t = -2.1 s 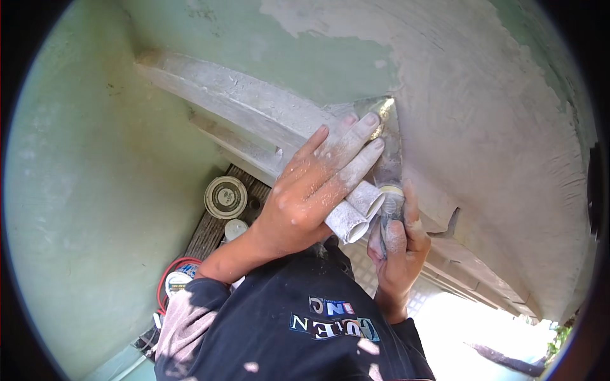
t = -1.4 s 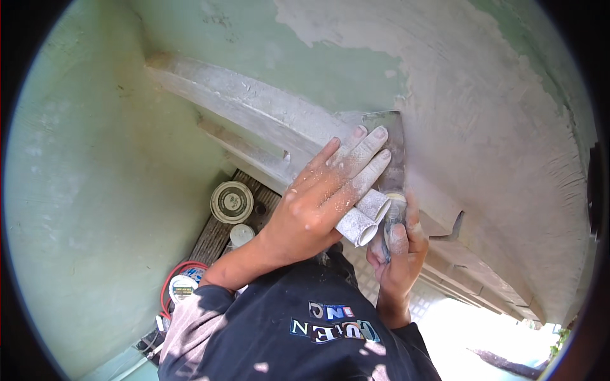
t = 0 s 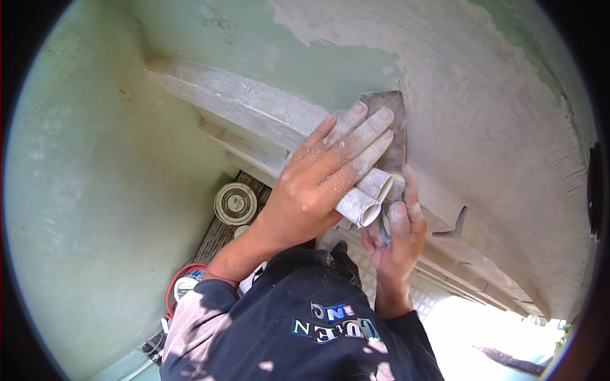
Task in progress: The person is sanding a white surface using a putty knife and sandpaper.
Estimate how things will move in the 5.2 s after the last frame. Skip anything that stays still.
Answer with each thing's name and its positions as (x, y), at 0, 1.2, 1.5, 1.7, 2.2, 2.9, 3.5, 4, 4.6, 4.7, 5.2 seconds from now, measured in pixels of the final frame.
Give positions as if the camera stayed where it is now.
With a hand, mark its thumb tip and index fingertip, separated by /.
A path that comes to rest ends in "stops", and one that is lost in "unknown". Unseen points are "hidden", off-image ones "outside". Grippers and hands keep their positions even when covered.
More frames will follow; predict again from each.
metal putty knife with grey handle: (394, 166) (395, 173) (397, 182) (404, 175) (401, 179) (393, 182) (395, 168) (394, 174) (398, 168) (401, 164) (405, 149)
rolled white sandpaper: (366, 197) (360, 208) (366, 215) (371, 210) (368, 215) (361, 217) (362, 202) (362, 203) (363, 205) (364, 202) (362, 189)
left hand: (373, 191)/(385, 143) (372, 194)/(388, 148) (371, 206)/(387, 162) (379, 199)/(394, 152) (378, 203)/(387, 157) (371, 202)/(382, 159) (371, 189)/(383, 147) unknown
right hand: (393, 204)/(393, 167) (393, 220)/(399, 181) (391, 224)/(412, 188) (401, 219)/(413, 182) (401, 225)/(408, 186) (391, 224)/(397, 186) (395, 209)/(397, 172) (393, 213)/(396, 174) (393, 211)/(402, 173) (399, 207)/(408, 168) (407, 200)/(414, 158)

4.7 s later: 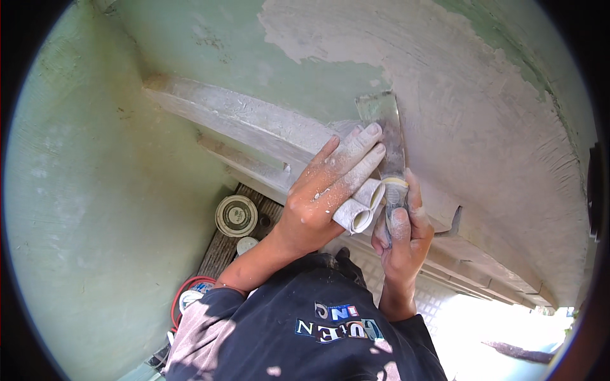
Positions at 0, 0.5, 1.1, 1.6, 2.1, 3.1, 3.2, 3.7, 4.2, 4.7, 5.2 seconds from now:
metal putty knife with grey handle: (394, 168) (397, 154) (392, 166) (393, 166) (400, 174) (418, 205) (438, 215) (453, 221) (443, 219) (422, 191) (316, 121)
rolled white sandpaper: (360, 207) (356, 195) (357, 206) (357, 205) (364, 206) (347, 204) (337, 160) (400, 187) (394, 194) (324, 189) (277, 141)
left hand: (374, 194)/(379, 149) (373, 177)/(378, 132) (367, 189)/(373, 145) (369, 185)/(376, 143) (375, 190)/(383, 146) (372, 194)/(383, 137) (376, 156)/(367, 84) (411, 172)/(438, 119) (401, 183)/(436, 128) (355, 177)/(363, 119) (293, 130)/(283, 79)
right hand: (395, 209)/(402, 170) (401, 202)/(407, 161) (399, 208)/(400, 169) (397, 210)/(398, 170) (404, 216)/(408, 174) (407, 240)/(405, 208) (429, 254)/(423, 224) (444, 257)/(438, 231) (440, 253)/(428, 230) (422, 239)/(424, 189) (330, 167)/(347, 118)

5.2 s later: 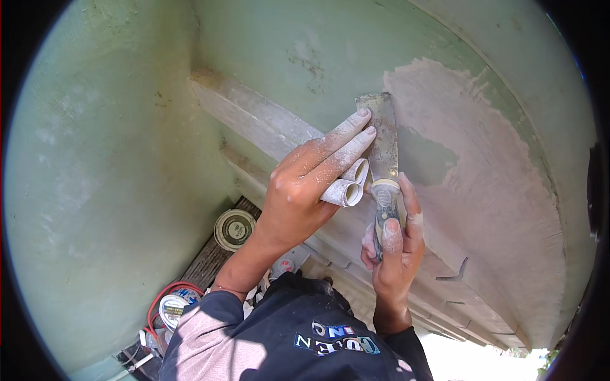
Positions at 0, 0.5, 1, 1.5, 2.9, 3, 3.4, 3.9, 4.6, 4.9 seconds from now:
metal putty knife with grey handle: (384, 174) (395, 150) (392, 166) (404, 150) (409, 129) (410, 122) (400, 141) (399, 156) (392, 172) (388, 173)
rolled white sandpaper: (347, 184) (347, 157) (350, 177) (360, 152) (361, 138) (359, 132) (350, 157) (354, 170) (350, 189) (345, 188)
left hand: (359, 175)/(372, 131) (363, 151)/(376, 103) (361, 159)/(378, 115) (367, 152)/(388, 104) (376, 143)/(392, 85) (374, 137)/(395, 79) (367, 151)/(384, 96) (367, 163)/(380, 110) (361, 176)/(380, 129) (351, 174)/(373, 129)
right hand: (390, 217)/(401, 174) (400, 201)/(408, 160) (397, 207)/(405, 168) (406, 200)/(409, 157) (419, 179)/(416, 136) (422, 177)/(419, 130) (412, 190)/(411, 142) (409, 194)/(406, 151) (404, 204)/(399, 165) (401, 201)/(391, 164)

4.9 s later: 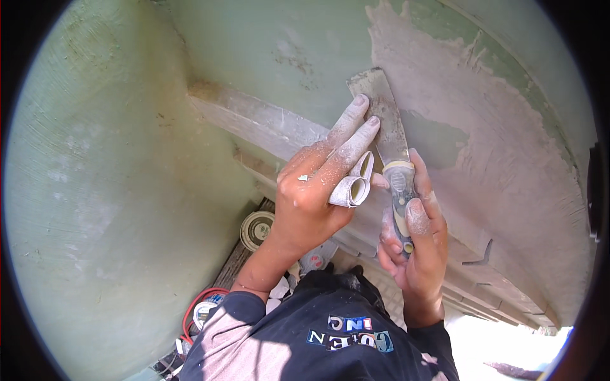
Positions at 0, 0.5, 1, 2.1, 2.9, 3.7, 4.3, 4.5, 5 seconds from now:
metal putty knife with grey handle: (396, 160) (394, 124) (387, 123) (393, 130) (396, 124) (394, 125) (398, 139) (400, 116) (398, 127)
rolled white sandpaper: (354, 182) (340, 149) (336, 151) (340, 155) (343, 148) (333, 137) (342, 159) (339, 139) (340, 151)
left hand: (359, 165)/(372, 117) (357, 143)/(364, 91) (360, 142)/(362, 84) (359, 142)/(363, 88) (351, 137)/(370, 84) (370, 138)/(383, 75) (369, 145)/(382, 90) (370, 131)/(382, 71) (369, 135)/(377, 78)
right hand: (412, 190)/(401, 149) (413, 167)/(401, 125) (410, 164)/(397, 119) (412, 168)/(397, 121) (417, 168)/(400, 118) (426, 169)/(393, 120) (422, 171)/(400, 125) (424, 165)/(398, 114) (428, 158)/(400, 115)

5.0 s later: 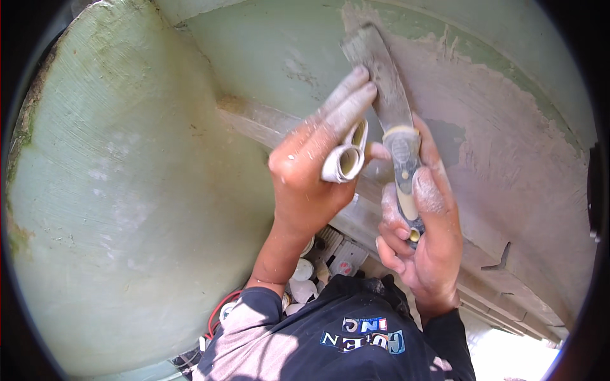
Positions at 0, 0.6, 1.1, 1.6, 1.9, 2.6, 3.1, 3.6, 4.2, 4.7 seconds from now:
metal putty knife with grey handle: (399, 130) (404, 128) (395, 134) (392, 112) (390, 95) (366, 245) (368, 261) (371, 267) (375, 242) (411, 141)
rolled white sandpaper: (346, 154) (351, 158) (343, 162) (334, 138) (329, 119) (344, 254) (352, 270) (353, 275) (336, 237) (367, 156)
left hand: (375, 139)/(371, 85) (378, 142)/(372, 87) (374, 146)/(366, 93) (370, 135)/(363, 81) (362, 125)/(358, 68) (334, 245)/(345, 235) (361, 258)/(360, 257) (366, 266)/(366, 262) (364, 233)/(361, 220) (383, 138)/(376, 92)
right hand: (424, 157)/(406, 118) (426, 165)/(406, 119) (416, 169)/(399, 125) (417, 155)/(395, 113) (412, 142)/(392, 98) (370, 254)/(368, 244) (385, 279)/(387, 272) (379, 286)/(384, 254) (379, 271)/(387, 236) (405, 180)/(427, 128)

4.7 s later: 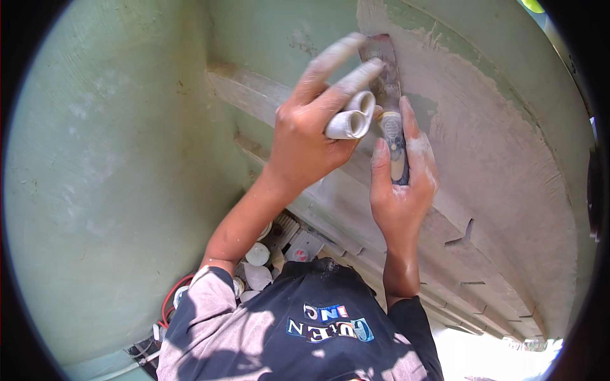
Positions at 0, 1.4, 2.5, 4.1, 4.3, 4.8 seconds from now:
metal putty knife with grey handle: (390, 110) (387, 110) (389, 101) (393, 108) (396, 91) (396, 109)
rolled white sandpaper: (352, 117) (345, 100) (343, 83) (345, 91) (344, 68) (347, 95)
left hand: (366, 106)/(369, 66) (367, 98)/(378, 57) (369, 91)/(374, 48) (376, 92)/(378, 42) (374, 85)/(379, 38) (374, 96)/(382, 50)
right hand: (381, 146)/(404, 102) (386, 137)/(405, 105) (387, 133)/(405, 101) (395, 138)/(408, 106) (393, 133)/(409, 100) (395, 142)/(409, 109)

